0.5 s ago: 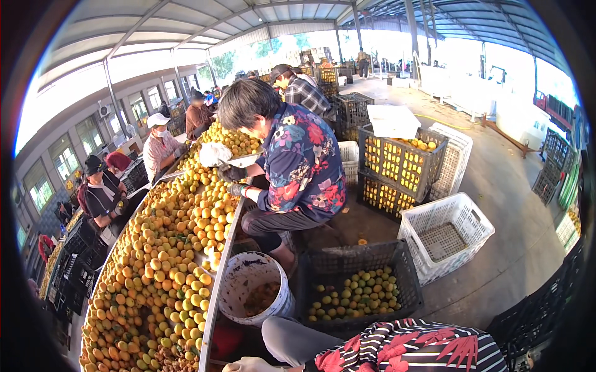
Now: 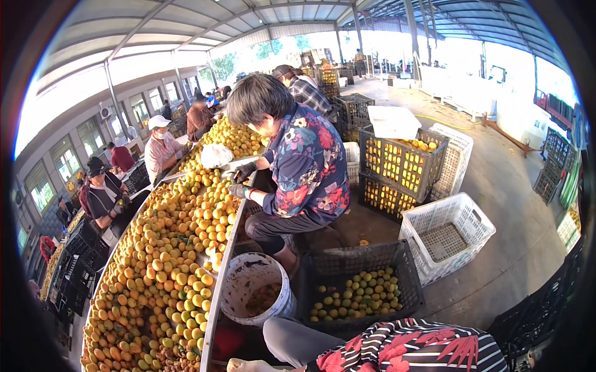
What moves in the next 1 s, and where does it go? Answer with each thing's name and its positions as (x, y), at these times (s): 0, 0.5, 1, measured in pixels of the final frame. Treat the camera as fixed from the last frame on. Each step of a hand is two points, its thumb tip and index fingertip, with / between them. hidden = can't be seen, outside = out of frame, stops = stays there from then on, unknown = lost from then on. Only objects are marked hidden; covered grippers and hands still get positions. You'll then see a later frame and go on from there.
left hand: outside/(240, 371) outside outside/(252, 370)

